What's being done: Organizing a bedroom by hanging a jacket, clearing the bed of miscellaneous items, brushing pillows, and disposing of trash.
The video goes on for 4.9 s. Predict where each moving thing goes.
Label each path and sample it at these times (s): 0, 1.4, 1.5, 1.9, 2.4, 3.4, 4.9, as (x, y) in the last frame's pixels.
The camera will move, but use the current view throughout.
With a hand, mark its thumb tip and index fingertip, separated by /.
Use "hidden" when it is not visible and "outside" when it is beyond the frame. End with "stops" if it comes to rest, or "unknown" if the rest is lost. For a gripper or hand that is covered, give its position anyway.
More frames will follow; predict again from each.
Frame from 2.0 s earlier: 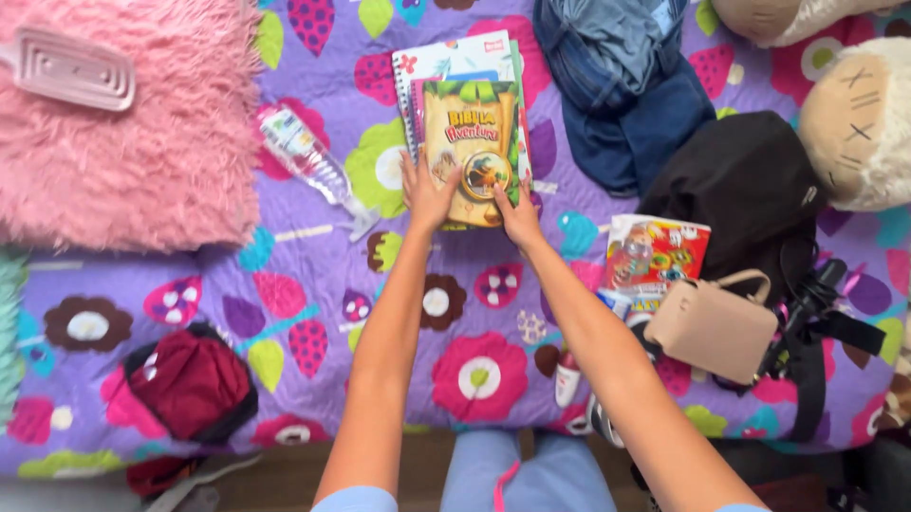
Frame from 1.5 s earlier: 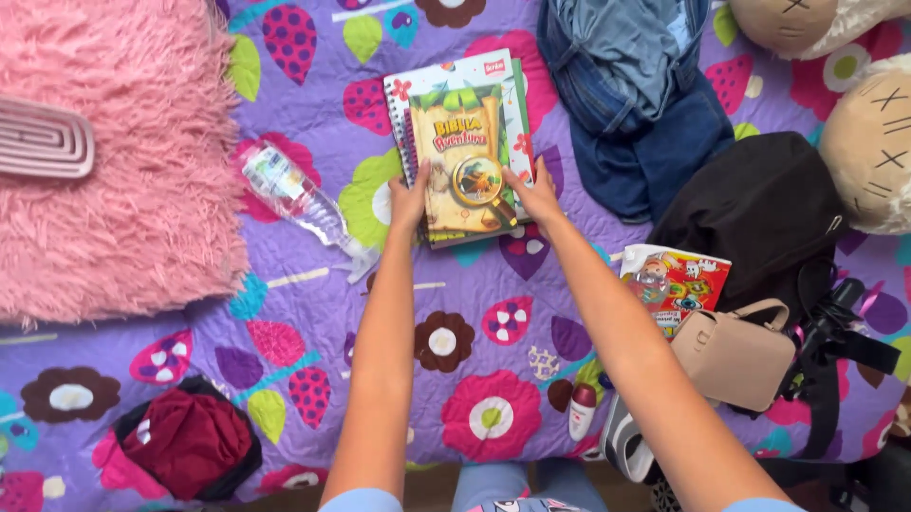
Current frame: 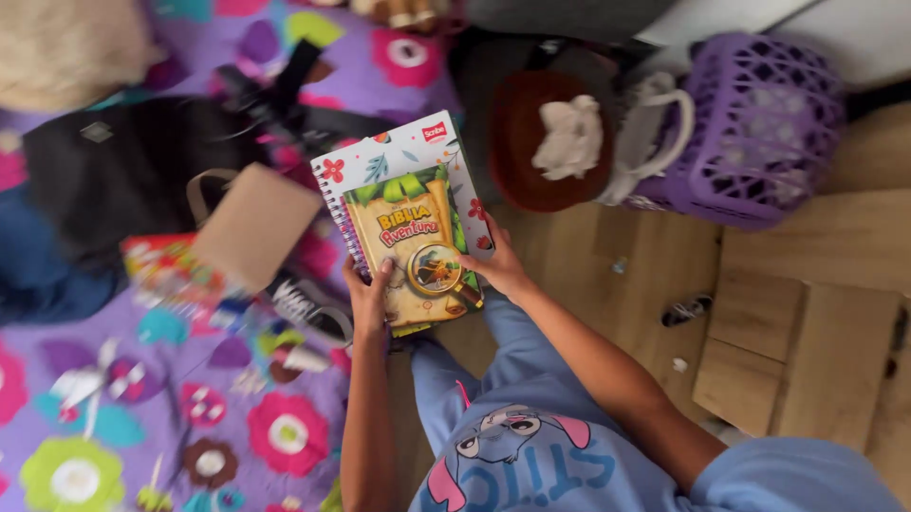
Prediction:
Biblia Aventura book: (414, 249) (343, 112) (345, 113) (329, 94) stops
stack of spiral notebooks: (394, 159) (301, 47) (300, 47) (355, 65) stops
brown cowboy hat: (538, 142) (538, 142) (538, 142) (538, 142) (548, 147) (788, 116) (792, 131)
crumpled white cloth: (568, 137) (568, 137) (568, 137) (579, 135) (558, 187) (807, 125) (839, 142)
left hand: (390, 261)/(350, 255) (324, 112)/(302, 143) (327, 118)/(303, 147) (456, 157)/(437, 127) (514, 166)/(493, 165) (748, 85)/(743, 68) (541, 151)/(531, 130)
right hand: (453, 261)/(485, 211) (376, 104)/(397, 76) (381, 108)/(396, 78) (539, 124)/(546, 102) (609, 187)/(624, 188) (849, 176)/(888, 172) (664, 111)/(694, 81)

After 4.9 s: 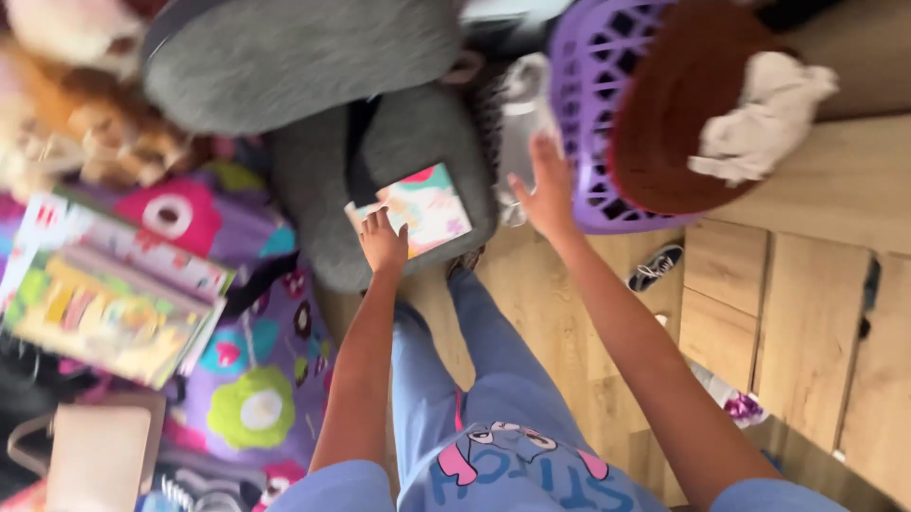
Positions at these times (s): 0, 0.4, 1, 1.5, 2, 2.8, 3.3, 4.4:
stack of spiral notebooks: (131, 249) (131, 249) (131, 249) (131, 249) (131, 249) outside (68, 273) (398, 121)
colorful Find Your Way notebook: (419, 213) (406, 215) (394, 270) (151, 362) (51, 330) (36, 335) (138, 330) (435, 187)
left hand: (406, 226)/(385, 207) (400, 241)/(368, 232) (385, 274)/(369, 275) (141, 343)/(116, 310) (76, 340)/(71, 343) (77, 349)/(113, 347) (129, 357)/(162, 351) (391, 200)/(390, 210)
right hand: (509, 178)/(534, 134) (434, 223)/(463, 183) (422, 274)/(454, 246) (225, 309)/(212, 278) (132, 280)/(127, 248) (3, 301)/(96, 276) (165, 314)/(185, 267) (455, 191)/(477, 171)

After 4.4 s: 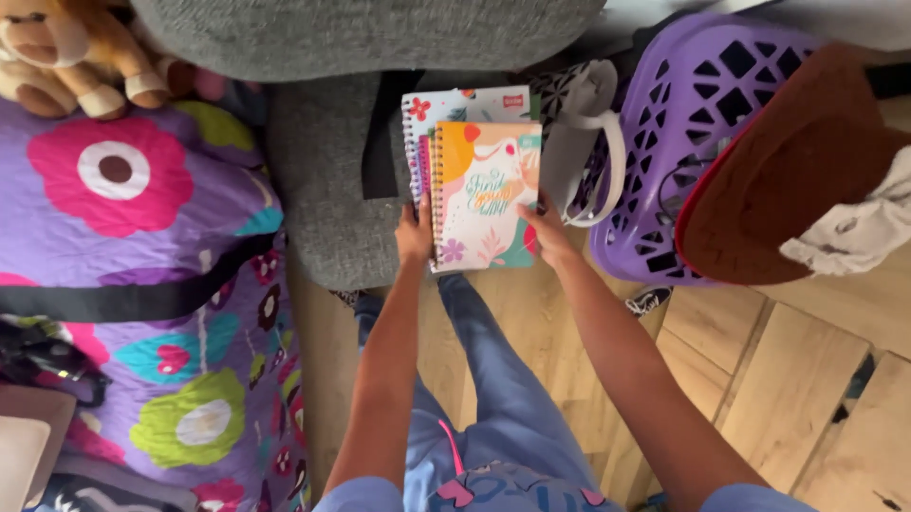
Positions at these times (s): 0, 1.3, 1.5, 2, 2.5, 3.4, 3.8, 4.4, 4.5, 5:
stack of spiral notebooks: (463, 111) (432, 136) stops
colorful Find Your Way notebook: (485, 195) (475, 179) (475, 182) (464, 224) stops
black Latin Mafia sash: (382, 139) (382, 139) (382, 139) (342, 134) (79, 233) outside (331, 47) outside outside (362, 2)
left hand: (426, 197)/(418, 204) (397, 184)/(382, 161) (401, 186)/(393, 151) (343, 205)/(345, 213) unknown
right hand: (509, 206)/(531, 185) (440, 223)/(462, 178) (422, 202)/(438, 153) (363, 237)/(351, 165) (199, 144)/(215, 116) unknown

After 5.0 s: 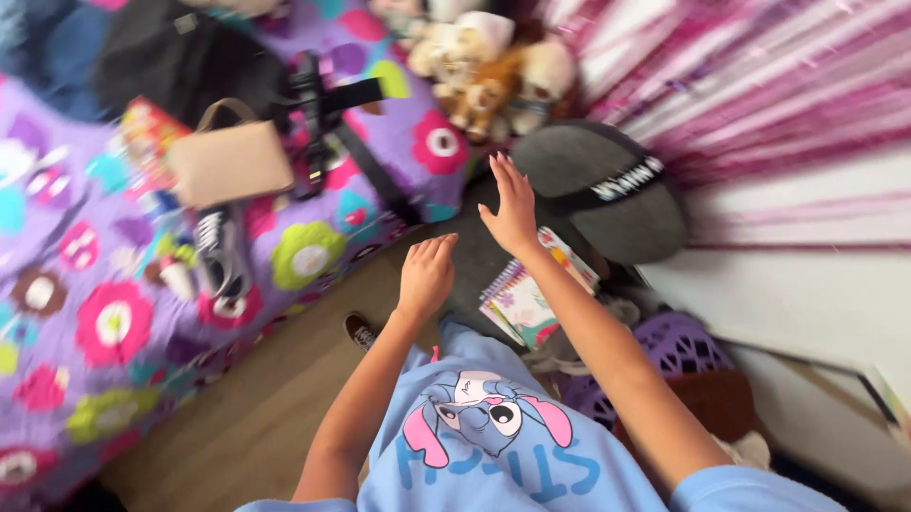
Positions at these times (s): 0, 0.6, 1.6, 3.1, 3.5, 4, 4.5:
white paper scrap: hidden (0, 155) (0, 155) outside (52, 377) outside outside
left hand: (446, 260)/(455, 237) (244, 354)/(218, 330) (171, 305)/(136, 291) outside outside outside outside
right hand: (481, 209)/(491, 157) (292, 259)/(264, 214) (180, 228)/(135, 207) outside outside outside outside

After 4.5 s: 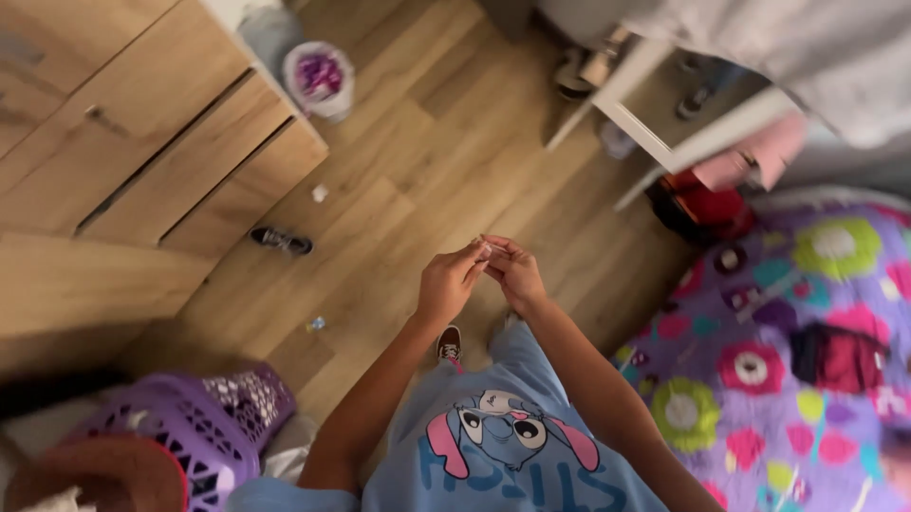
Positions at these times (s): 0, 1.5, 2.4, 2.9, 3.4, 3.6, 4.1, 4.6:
left hand: (482, 262)/(483, 242) (296, 6)/outside (418, 91)/(394, 109) (507, 139)/(507, 175) (614, 203)/(633, 238) (624, 230)/(645, 259) (605, 360)/(618, 382) (597, 499)/outside
right hand: (484, 252)/(482, 238) outside outside (443, 86)/(443, 105) (554, 223)/(559, 237) (587, 267)/(590, 281) (589, 416)/(593, 423) outside

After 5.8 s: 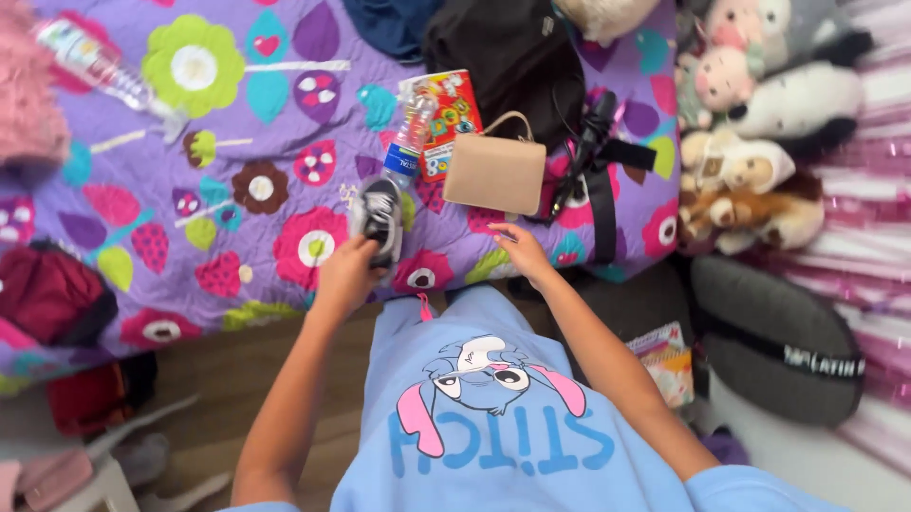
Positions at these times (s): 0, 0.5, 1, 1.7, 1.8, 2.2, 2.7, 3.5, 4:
black sneaker with white laces: (377, 220) (305, 177) (305, 177) (305, 177) (305, 177) (305, 177) hidden hidden hidden
plastic water bottle with blue label: (410, 139) (410, 139) (410, 139) (415, 207) (399, 240) (320, 392) outside outside outside
left hand: (380, 274)/(373, 259) (375, 258)/(350, 227) (433, 211)/(396, 175) (425, 240)/(388, 225) (412, 274)/(373, 261) (346, 422)/(304, 425) outside outside outside
right hand: (495, 238)/(487, 224) (477, 241)/(465, 229) (506, 256)/(496, 246) (487, 259)/(476, 251) (475, 266)/(462, 258) (380, 372)/(366, 365) outside outside outside

